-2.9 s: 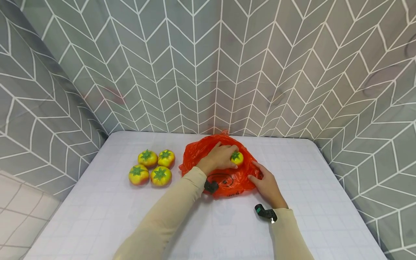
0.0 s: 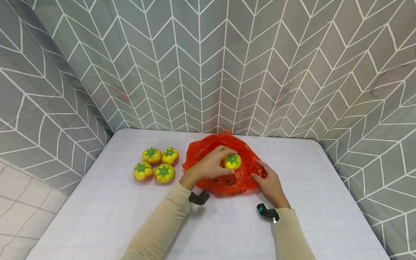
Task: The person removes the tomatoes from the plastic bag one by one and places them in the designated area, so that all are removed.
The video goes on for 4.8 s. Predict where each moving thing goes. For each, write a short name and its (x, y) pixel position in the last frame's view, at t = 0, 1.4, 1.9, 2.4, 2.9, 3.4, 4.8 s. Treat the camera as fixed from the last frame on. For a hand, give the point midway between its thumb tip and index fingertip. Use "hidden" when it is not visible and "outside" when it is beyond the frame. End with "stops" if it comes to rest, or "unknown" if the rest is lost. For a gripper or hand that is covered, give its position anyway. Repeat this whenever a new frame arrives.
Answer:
yellow-red tomato with green stem: (232, 162) (221, 173) (214, 175) (206, 174) (199, 177) (194, 180) (168, 192)
left hand: (235, 164) (223, 175) (216, 177) (207, 176) (200, 179) (196, 182) (170, 193)

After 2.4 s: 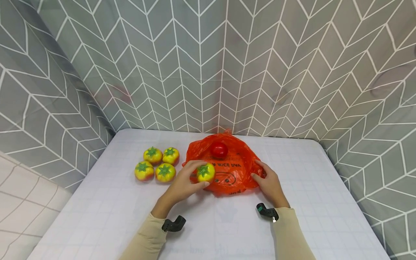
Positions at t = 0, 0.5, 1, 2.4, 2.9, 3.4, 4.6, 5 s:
yellow-red tomato with green stem: (205, 173) (198, 176) (194, 179) (167, 191) (160, 191) (159, 190) (156, 188) (157, 192)
left hand: (207, 175) (200, 178) (196, 181) (171, 192) (163, 191) (161, 191) (157, 190) (155, 180)

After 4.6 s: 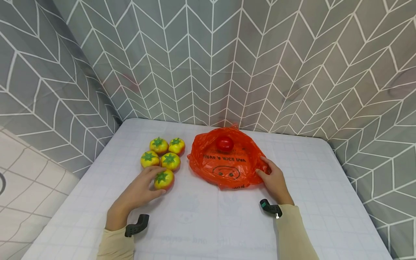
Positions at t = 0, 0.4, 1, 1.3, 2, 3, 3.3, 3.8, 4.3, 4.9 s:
left hand: (163, 181) (161, 171) (182, 164) (189, 163) (205, 155) (211, 146) (214, 144) (218, 140) (222, 137) (224, 138)

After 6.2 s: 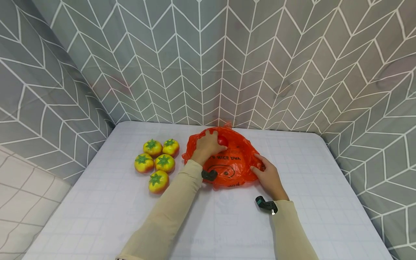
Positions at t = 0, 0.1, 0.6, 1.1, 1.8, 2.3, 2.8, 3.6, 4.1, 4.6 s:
yellow-red tomato with green stem: (221, 142) (221, 141) (222, 140) (222, 140) (222, 138) (221, 138) (220, 139) (214, 145) (212, 150) (205, 153)
left hand: (220, 141) (220, 141) (220, 141) (223, 140) (225, 137) (225, 137) (221, 138) (216, 144) (212, 150) (205, 153)

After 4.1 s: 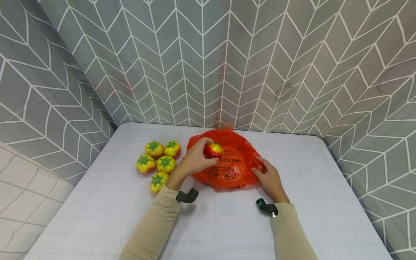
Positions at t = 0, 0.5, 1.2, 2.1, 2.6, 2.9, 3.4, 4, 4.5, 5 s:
yellow-red tomato with green stem: (213, 152) (207, 154) (199, 152) (176, 151) (163, 159) (150, 161) (143, 168) (138, 179) (141, 180) (142, 183)
left hand: (214, 152) (207, 154) (198, 150) (174, 148) (158, 157) (146, 160) (138, 169) (133, 179) (135, 181) (135, 182)

